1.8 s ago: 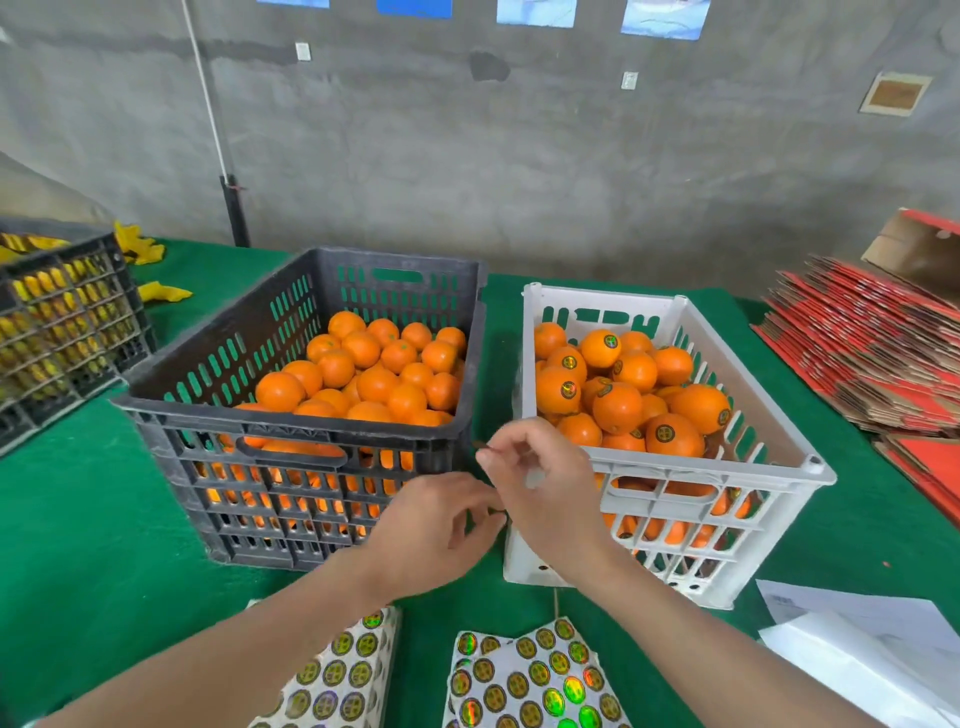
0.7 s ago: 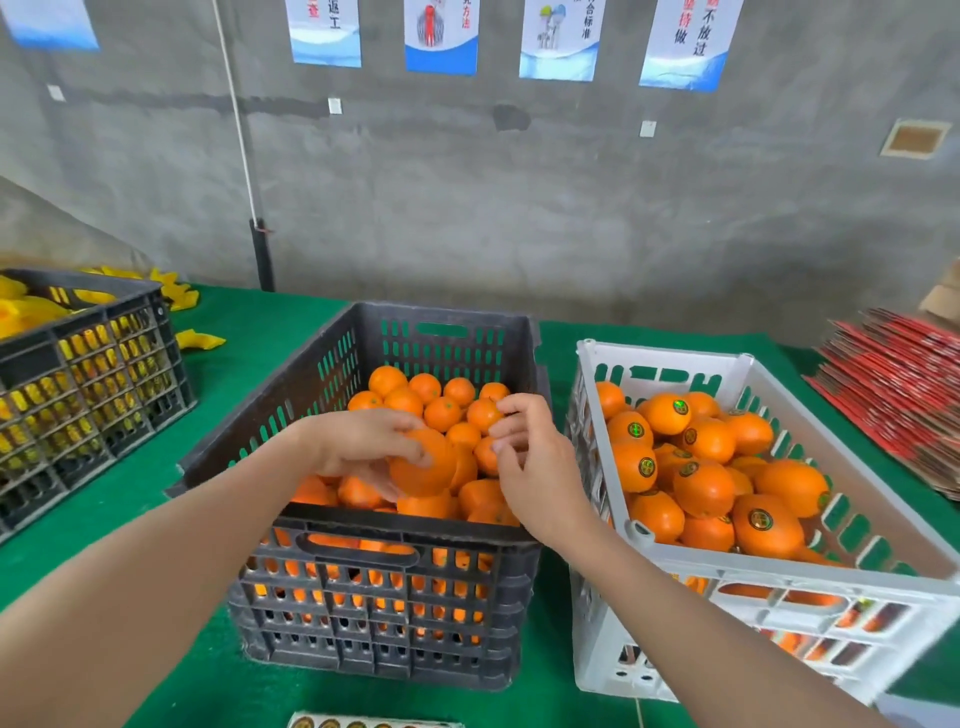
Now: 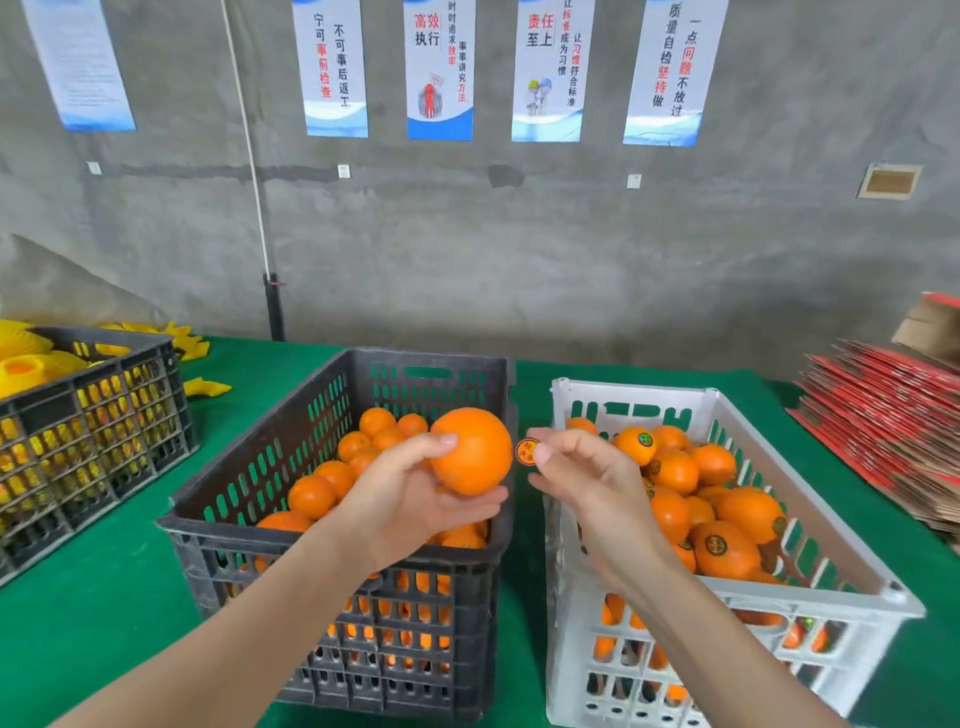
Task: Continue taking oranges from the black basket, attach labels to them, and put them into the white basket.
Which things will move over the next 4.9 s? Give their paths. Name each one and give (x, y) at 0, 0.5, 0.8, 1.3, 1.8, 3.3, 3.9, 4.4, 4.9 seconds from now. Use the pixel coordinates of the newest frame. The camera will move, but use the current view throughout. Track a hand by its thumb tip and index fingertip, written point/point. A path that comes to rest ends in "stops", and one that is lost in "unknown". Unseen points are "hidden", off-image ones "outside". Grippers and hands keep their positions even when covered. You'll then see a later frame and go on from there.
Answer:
orange: (471, 450) (510, 477) (534, 482) (632, 462) (623, 454) (622, 461) stops
round sticker: (526, 450) (537, 482) (558, 486) (649, 466) (618, 452) (608, 462) stops
left hand: (463, 442)/(478, 434) (518, 465)/(527, 444) (546, 479)/(553, 445) (621, 457)/(634, 460) (583, 502)/(603, 488) outside outside outside (588, 727)/outside
right hand: (529, 448)/(523, 448) (528, 469)/(537, 479) (544, 478)/(564, 458) (603, 482)/(621, 417) (616, 471)/(631, 426) outside outside outside outside

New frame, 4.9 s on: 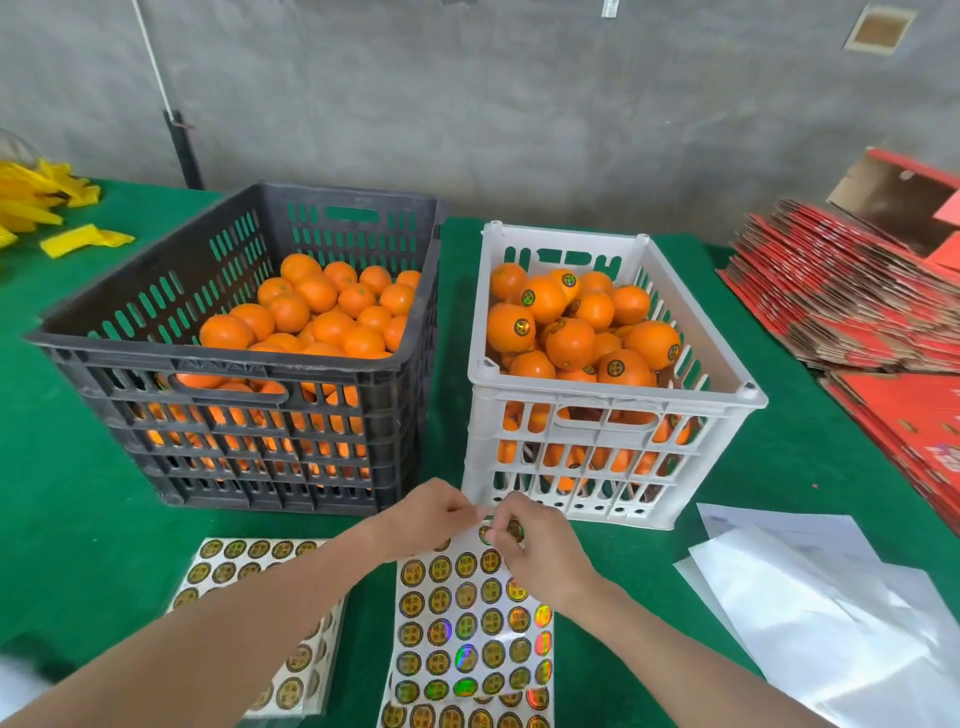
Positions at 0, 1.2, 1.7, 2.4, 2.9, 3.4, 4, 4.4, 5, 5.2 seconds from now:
sheet of round stickers: (473, 618) (474, 620) (474, 620) (474, 620) (474, 620) (474, 620) (474, 620) (474, 620) (474, 620) (479, 657)
orange: hidden hidden hidden (327, 268) (414, 273) (504, 299) (605, 307) (608, 321) stops
round sticker: (513, 530) hidden hidden (386, 233) (432, 270) (516, 304) (604, 304) stops
right hand: (489, 527)/(492, 535) (372, 282)/(357, 251) (378, 280)/(356, 249) (389, 237)/(383, 236) (430, 264)/(435, 269) (508, 294)/(542, 234) (595, 330)/(612, 290) (546, 384)/(539, 398) (521, 545)/(518, 550) (517, 584)/(523, 570)

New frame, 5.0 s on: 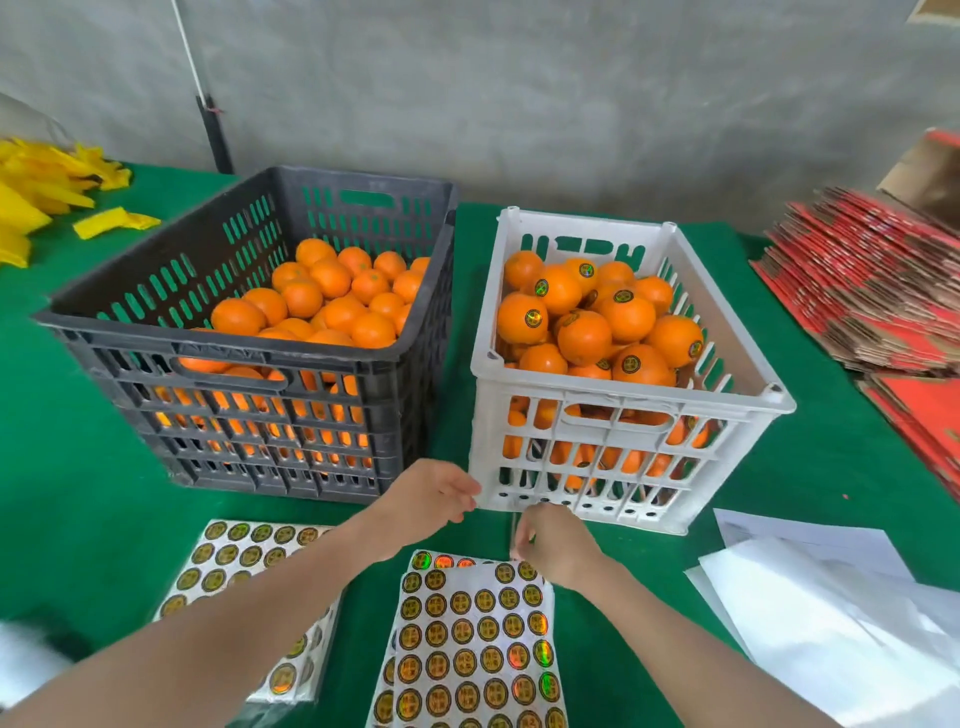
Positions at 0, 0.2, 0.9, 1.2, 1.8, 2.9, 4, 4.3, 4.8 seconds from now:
sheet of round stickers: (477, 653) (474, 656) (454, 618) (456, 624) (459, 634) (462, 640) hidden hidden hidden
orange: hidden hidden hidden hidden hidden hidden (330, 358) (341, 278) (339, 229)
round sticker: hidden hidden (501, 521) (499, 528) (496, 536) hidden hidden hidden (389, 220)
left hand: (458, 500)/(481, 494) (462, 527)/(481, 511) (499, 514)/(509, 519) (495, 514)/(488, 527) (505, 529)/(505, 541) (499, 526)/(491, 531) (327, 381)/(364, 339) (351, 295)/(372, 261) (360, 268)/(356, 190)
right hand: (524, 543)/(521, 548) (518, 583)/(525, 568) (508, 532)/(503, 517) (502, 523)/(502, 525) (500, 540)/(506, 542) (517, 525)/(519, 530) (370, 279)/(354, 236) (389, 258)/(379, 229) (391, 212)/(381, 208)

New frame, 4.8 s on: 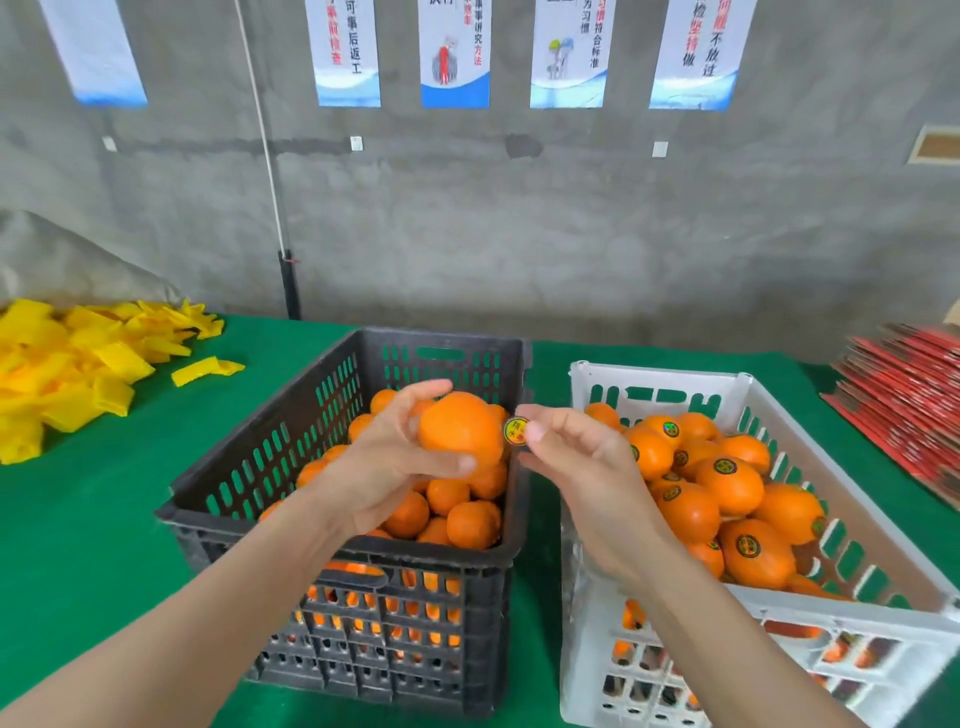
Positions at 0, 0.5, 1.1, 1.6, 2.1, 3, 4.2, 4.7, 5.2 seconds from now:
orange: (461, 434) (529, 476) (618, 503) (785, 553) hidden hidden hidden hidden hidden
round sticker: (516, 431) (559, 492) hidden hidden hidden hidden hidden hidden hidden
round sticker: hidden hidden hidden hidden hidden outside outside (491, 465) (477, 454)
left hand: (487, 480)/(471, 390) (551, 531)/(544, 421) (663, 557)/(622, 455) (625, 548)/(634, 510) (647, 551)/(657, 522) outside outside (513, 589)/(505, 613) (351, 506)/(377, 483)
right hand: (521, 427)/(505, 416) (559, 479)/(557, 494) (632, 495)/(637, 438) (768, 561)/(779, 547) (702, 580)/(707, 599) outside outside (499, 484)/(495, 466) (431, 494)/(416, 456)

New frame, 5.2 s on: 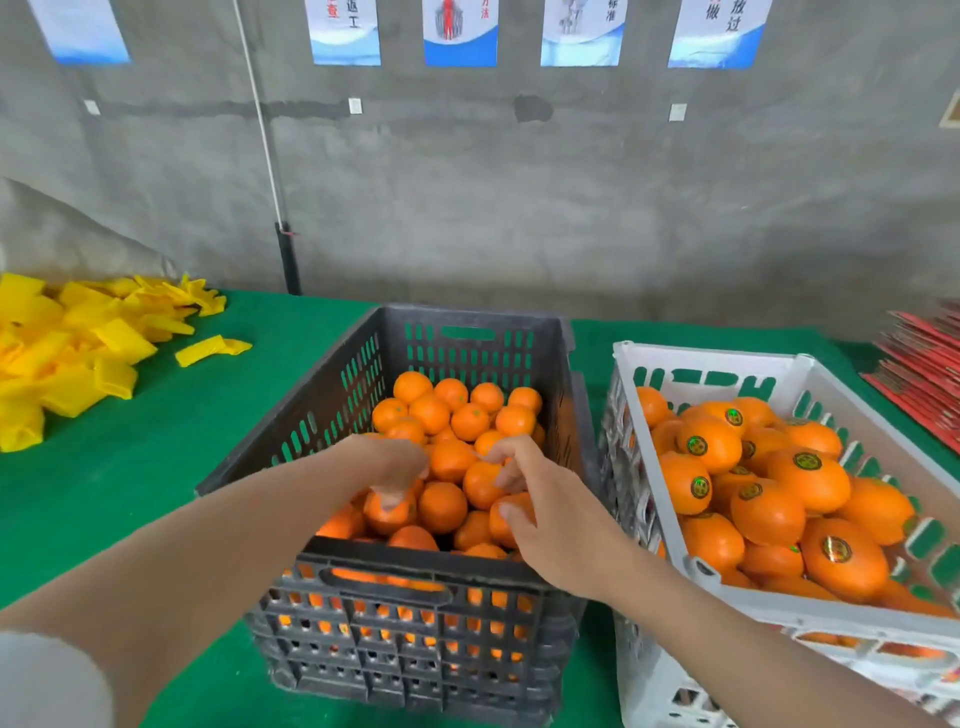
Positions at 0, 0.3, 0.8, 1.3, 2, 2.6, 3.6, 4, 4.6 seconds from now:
orange: hidden (393, 512) (493, 400) (616, 452) (824, 512) (851, 556) stops
round sticker: (566, 458) (554, 451) (536, 441) (658, 460) (847, 493) (893, 555) stops
left hand: (390, 502)/(414, 476) (380, 524)/(419, 482) (493, 392)/(505, 384) (629, 439)/(620, 413) (804, 530)/(813, 516) (709, 572)/(741, 580) outside unknown
right hand: (495, 498)/(480, 456) (498, 490)/(489, 448) (537, 441)/(538, 446) (650, 442)/(665, 459) (804, 507)/(820, 462) (845, 634)/(837, 659) outside outside outside

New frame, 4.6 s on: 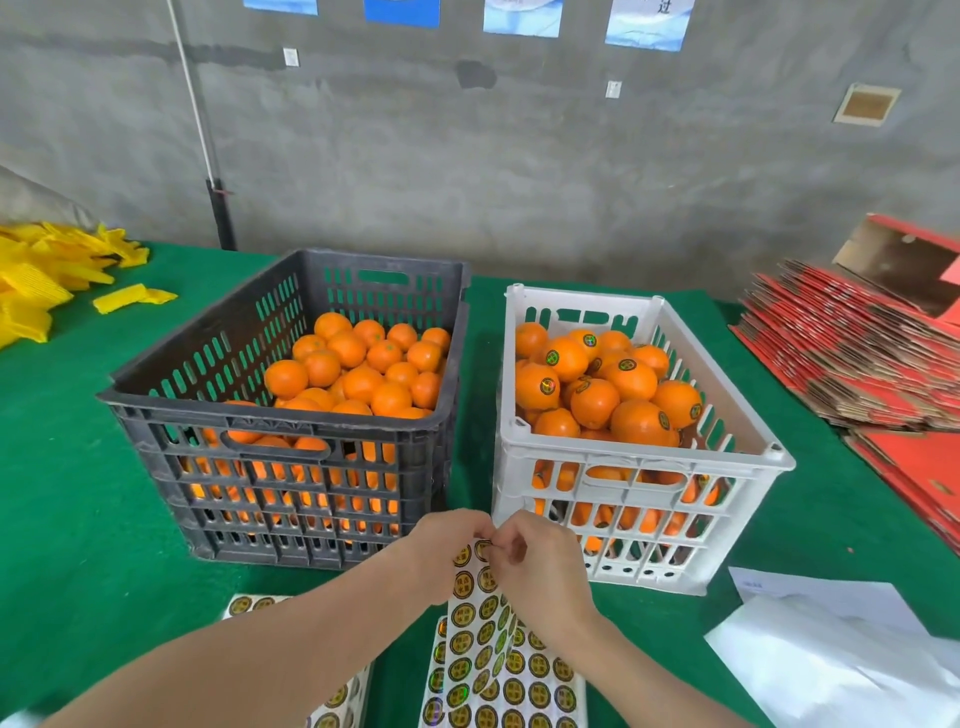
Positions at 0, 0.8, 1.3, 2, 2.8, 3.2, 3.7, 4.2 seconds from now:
sheet of round stickers: (480, 623) (506, 626) (503, 634) (507, 664) hidden hidden hidden hidden
orange: hidden hidden hidden hidden hidden (347, 350) (377, 313) (436, 327)
round sticker: hidden (487, 527) (485, 496) (480, 446) hidden hidden (411, 320) (452, 335)
left hand: (485, 539)/(485, 537) (493, 524)/(497, 532) (494, 534)/(494, 545) (497, 523)/(508, 519) (313, 416)/(309, 395) (345, 378)/(362, 327) (378, 318)/(392, 299) (451, 346)/(446, 311)
right hand: (492, 545)/(493, 553) (502, 534)/(489, 526) (502, 545)/(496, 556) (485, 449)/(487, 457) (390, 370)/(374, 327) (395, 363)/(385, 324) (411, 321)/(408, 324) (449, 330)/(457, 333)

